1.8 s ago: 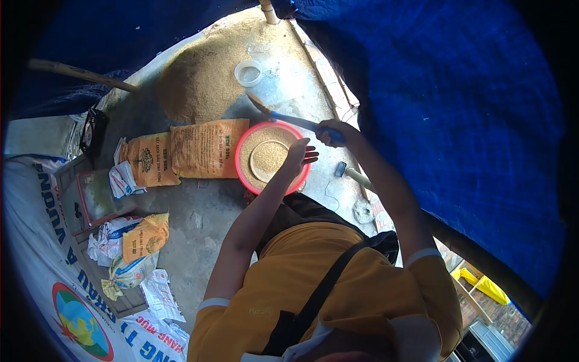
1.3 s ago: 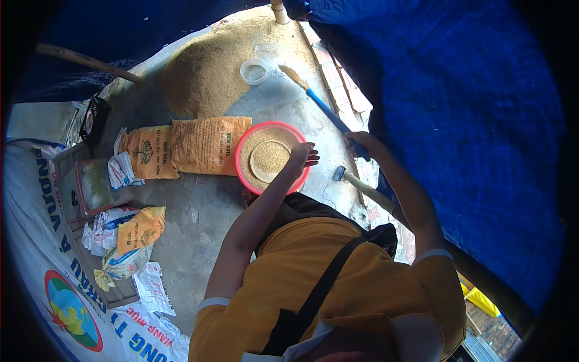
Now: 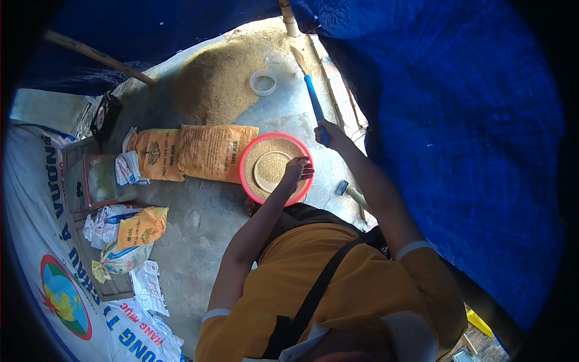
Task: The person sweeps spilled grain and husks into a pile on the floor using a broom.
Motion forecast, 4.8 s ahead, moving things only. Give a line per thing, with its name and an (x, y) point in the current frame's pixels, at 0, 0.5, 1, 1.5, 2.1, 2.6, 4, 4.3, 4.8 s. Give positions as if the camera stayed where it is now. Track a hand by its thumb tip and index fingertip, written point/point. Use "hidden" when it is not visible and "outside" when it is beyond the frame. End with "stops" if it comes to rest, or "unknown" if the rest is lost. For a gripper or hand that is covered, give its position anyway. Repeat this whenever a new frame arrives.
blue-handled straw broom: (313, 95) (314, 144) (295, 132) (228, 131) (211, 142) (187, 162) (146, 203) (136, 200) (127, 206)
orange printed sack: (216, 153) (216, 153) (216, 153) (216, 153) (216, 153) (216, 153) (133, 178) (129, 177) (127, 188)
left hand: (305, 160)/(309, 159) (313, 165)/(317, 164) (296, 168)/(301, 167) (230, 161)/(236, 160) (218, 160)/(228, 168) (204, 165)/(215, 173) (155, 210)/(157, 214) (146, 208)/(147, 212) (135, 215)/(139, 218)
right hand: (319, 122)/(320, 126) (330, 149)/(331, 152) (308, 144)/(309, 148) (251, 136)/(252, 140) (218, 148)/(220, 152) (207, 185)/(205, 188) (144, 219)/(146, 222) (133, 217)/(133, 221) (127, 225)/(129, 227)

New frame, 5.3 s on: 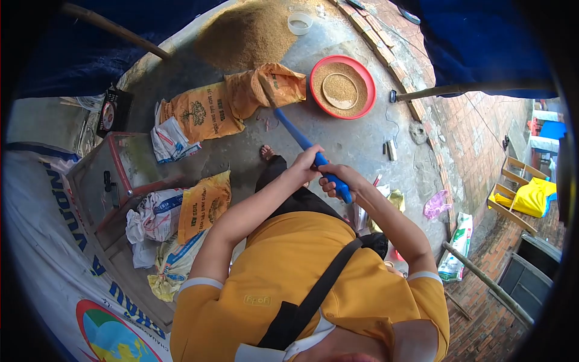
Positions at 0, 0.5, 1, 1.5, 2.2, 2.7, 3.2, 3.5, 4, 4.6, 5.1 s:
blue-handled straw broom: (297, 136) (316, 120) (250, 84) (247, 83) (233, 73) (222, 84) (313, 59) (318, 71) (270, 40) (296, 18) (293, 40)
orange printed sack: (265, 89) (268, 77) (234, 59) (221, 53) (223, 60) (227, 57) (265, 36) (281, 39) (257, 24) (266, 14) (266, 14)
left hand: (322, 148)/(322, 154) (315, 126)/(317, 132) (258, 101)/(260, 104) (266, 97)/(267, 100) (247, 80)/(248, 84) (242, 87)/(243, 90) (325, 73)/(323, 80) (324, 78)/(325, 81) (278, 54)/(279, 58) (310, 39)/(309, 43) (294, 51)/(295, 57)
right hand: (321, 168)/(323, 173) (306, 125)/(306, 128) (243, 107)/(250, 104) (257, 110)/(261, 108) (236, 91)/(241, 92) (247, 100)/(248, 102) (330, 75)/(322, 78) (322, 72)/(322, 73) (278, 46)/(277, 49) (311, 27)/(310, 32) (285, 46)/(286, 50)

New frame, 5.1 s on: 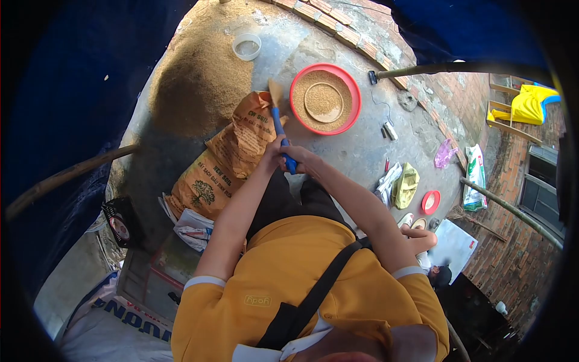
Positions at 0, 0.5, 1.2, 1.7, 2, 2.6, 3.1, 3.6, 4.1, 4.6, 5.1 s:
blue-handled straw broom: (279, 127) (292, 130) (259, 120) (389, 170) (395, 199) (324, 191) (326, 218) (305, 246) (315, 240) (331, 235) (337, 214)
orange printed sack: (245, 134) (245, 134) (245, 134) (245, 134) (245, 134) (276, 181) (264, 178) (244, 186) (253, 159) (253, 159) (262, 159)
left hand: (285, 136)/(289, 141) (301, 138)/(302, 145) (281, 132)/(282, 135) (338, 162)/(338, 163) (357, 185)/(355, 184) (313, 199)/(318, 201) (292, 219)/(293, 218) (276, 227)/(277, 226) (277, 236)/(277, 237) (291, 236)/(292, 236) (302, 236)/(303, 233)
right hand: (280, 149)/(282, 151) (297, 156)/(299, 158) (293, 175)/(291, 167) (388, 215)/(384, 211) (390, 211)/(392, 214) (344, 223)/(342, 222) (329, 236)/(328, 237) (333, 264)/(328, 266) (334, 235)/(338, 239) (354, 250)/(356, 246) (352, 219)/(354, 221)

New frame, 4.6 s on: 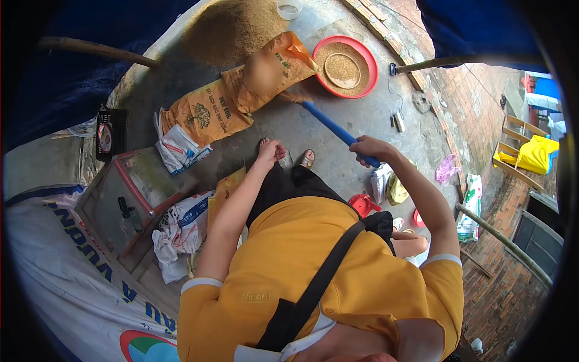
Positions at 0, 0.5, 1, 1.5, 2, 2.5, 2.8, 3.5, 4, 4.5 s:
blue-handled straw broom: (327, 122) (339, 103) (304, 105) (338, 84) (322, 68) (322, 58) (336, 38) (355, 9) (411, 25) (400, 96)
orange printed sack: (269, 72) (273, 73) (253, 74) (253, 67) (257, 64) (262, 64) (270, 60) (268, 73) stops
left hand: (278, 141)/(280, 142) (291, 143)/(293, 142) (297, 130)/(298, 131) (292, 99)/(294, 101) (282, 87)/(283, 89) (288, 78)/(289, 79) (294, 72)/(296, 72) (332, 53)/(333, 53) (343, 57)/(344, 57) (343, 74)/(344, 74)
right hand: (352, 149)/(354, 151) (354, 116)/(356, 120) (330, 126)/(330, 129) (382, 106)/(373, 112) (349, 74)/(345, 82) (345, 67)/(337, 72) (355, 39)/(354, 42) (373, 16)/(368, 18) (420, 46)/(420, 50) (405, 99)/(404, 103)

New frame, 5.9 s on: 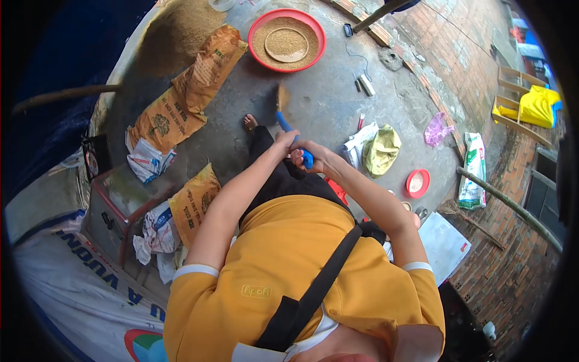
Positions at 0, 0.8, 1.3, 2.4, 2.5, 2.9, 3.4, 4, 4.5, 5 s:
blue-handled straw broom: (286, 126) (233, 196) (198, 170) (206, 133) (216, 132) (213, 66) (215, 42) (204, 21) (187, 15) (176, 18)
orange printed sack: (210, 69) (210, 69) (210, 69) (210, 69) (210, 69) (210, 69) (193, 76) (203, 68) (197, 67) (193, 74)
left hand: (298, 132)/(296, 137) (241, 183)/(245, 183) (222, 191)/(225, 190) (211, 161)/(213, 159) (212, 149)/(215, 148) (213, 129)/(216, 129) (216, 112)/(218, 111) (192, 83)/(195, 80) (178, 71)/(181, 69) (170, 71)/(174, 70)
right hand: (295, 144)/(297, 148) (243, 186)/(247, 195) (225, 187)/(230, 185) (229, 134)/(235, 140) (239, 118)/(245, 128) (222, 43)/(225, 46) (243, 46)/(250, 52) (211, 14)/(214, 17) (201, 16)/(198, 21) (189, 24)/(191, 26)

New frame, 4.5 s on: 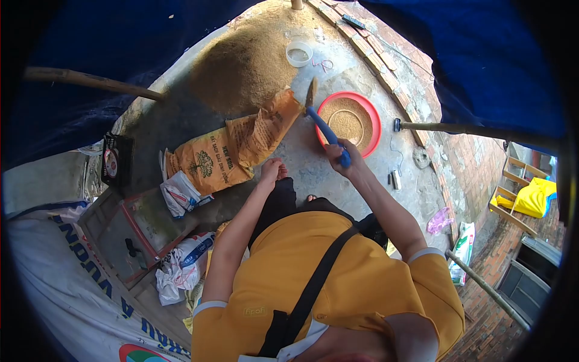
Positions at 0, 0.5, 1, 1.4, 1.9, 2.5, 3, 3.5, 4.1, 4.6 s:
blue-handled straw broom: (322, 125) (302, 112) (307, 100) (322, 93) (322, 72) (333, 50) (323, 60) (321, 58) (300, 57) (272, 68)
small clear plastic tub: (299, 53) (299, 53) (299, 53) (299, 53) (299, 53) (314, 52) (320, 50) stops
left hand: (279, 163)/(281, 161) (269, 157)/(271, 155) (271, 145)/(274, 143) (286, 135)/(289, 134) (292, 115)/(295, 114) (304, 105)/(306, 105) (297, 110)/(299, 109) (294, 93)/(296, 92) (289, 103)/(293, 102) (275, 116)/(278, 116)
right hand: (337, 139)/(334, 144) (317, 133)/(319, 136) (319, 109)/(321, 111) (328, 104)/(328, 105) (331, 90)/(332, 93) (339, 67)/(341, 69) (315, 69)/(319, 72) (328, 70)/(331, 73) (334, 77)/(325, 80) (298, 88)/(296, 90)

